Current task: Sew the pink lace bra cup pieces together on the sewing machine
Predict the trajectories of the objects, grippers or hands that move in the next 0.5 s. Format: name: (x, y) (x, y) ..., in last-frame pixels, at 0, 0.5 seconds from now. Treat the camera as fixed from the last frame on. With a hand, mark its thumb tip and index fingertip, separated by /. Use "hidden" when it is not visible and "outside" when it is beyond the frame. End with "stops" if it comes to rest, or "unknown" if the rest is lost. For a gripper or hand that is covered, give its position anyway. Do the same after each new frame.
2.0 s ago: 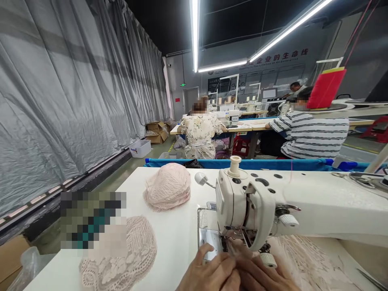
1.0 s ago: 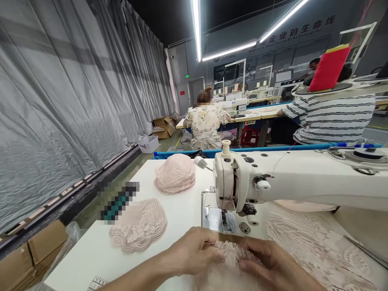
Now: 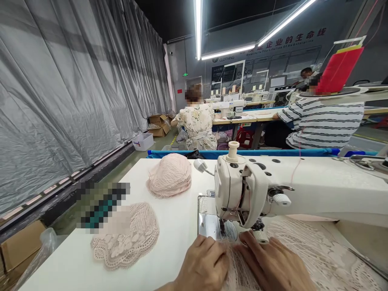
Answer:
pink lace bra cup with mesh lining: (236, 271) (224, 258)
left hand: (232, 262)/(231, 260) (213, 235)/(219, 226)
right hand: (243, 245)/(241, 245) (235, 262)/(229, 234)

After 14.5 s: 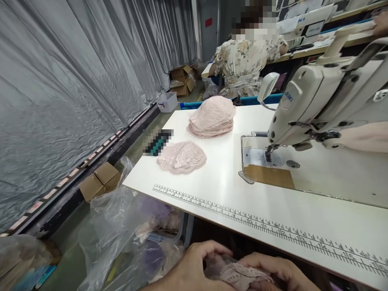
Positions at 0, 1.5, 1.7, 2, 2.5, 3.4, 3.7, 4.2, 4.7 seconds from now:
pink lace bra cup with mesh lining: (233, 273) (249, 288) (249, 287) (251, 290) (251, 288) (252, 289) outside outside outside
left hand: outside/(228, 258) outside outside outside outside outside outside/(239, 290) outside outside

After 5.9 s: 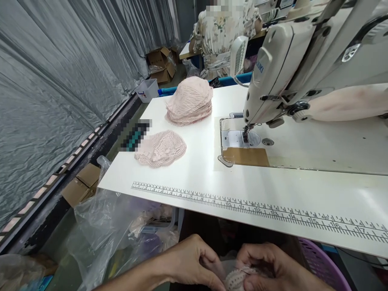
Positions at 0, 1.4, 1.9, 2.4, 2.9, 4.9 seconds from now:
pink lace bra cup with mesh lining: (236, 276) hidden (166, 123) (186, 105) (183, 98) (183, 98)

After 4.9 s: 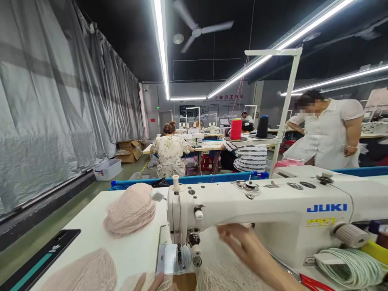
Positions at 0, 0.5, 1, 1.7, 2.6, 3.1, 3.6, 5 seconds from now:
sheer pink mesh lining piece: hidden (232, 232) outside hidden outside (155, 283) stops
sheer pink mesh lining piece: hidden hidden hidden hidden hidden (226, 232) (228, 236) (230, 243)
right hand: (220, 236)/(217, 232) (224, 216)/(223, 209) (296, 256)/(295, 272) outside outside (224, 235)/(223, 231) (229, 235)/(230, 234) (238, 247)/(237, 248)

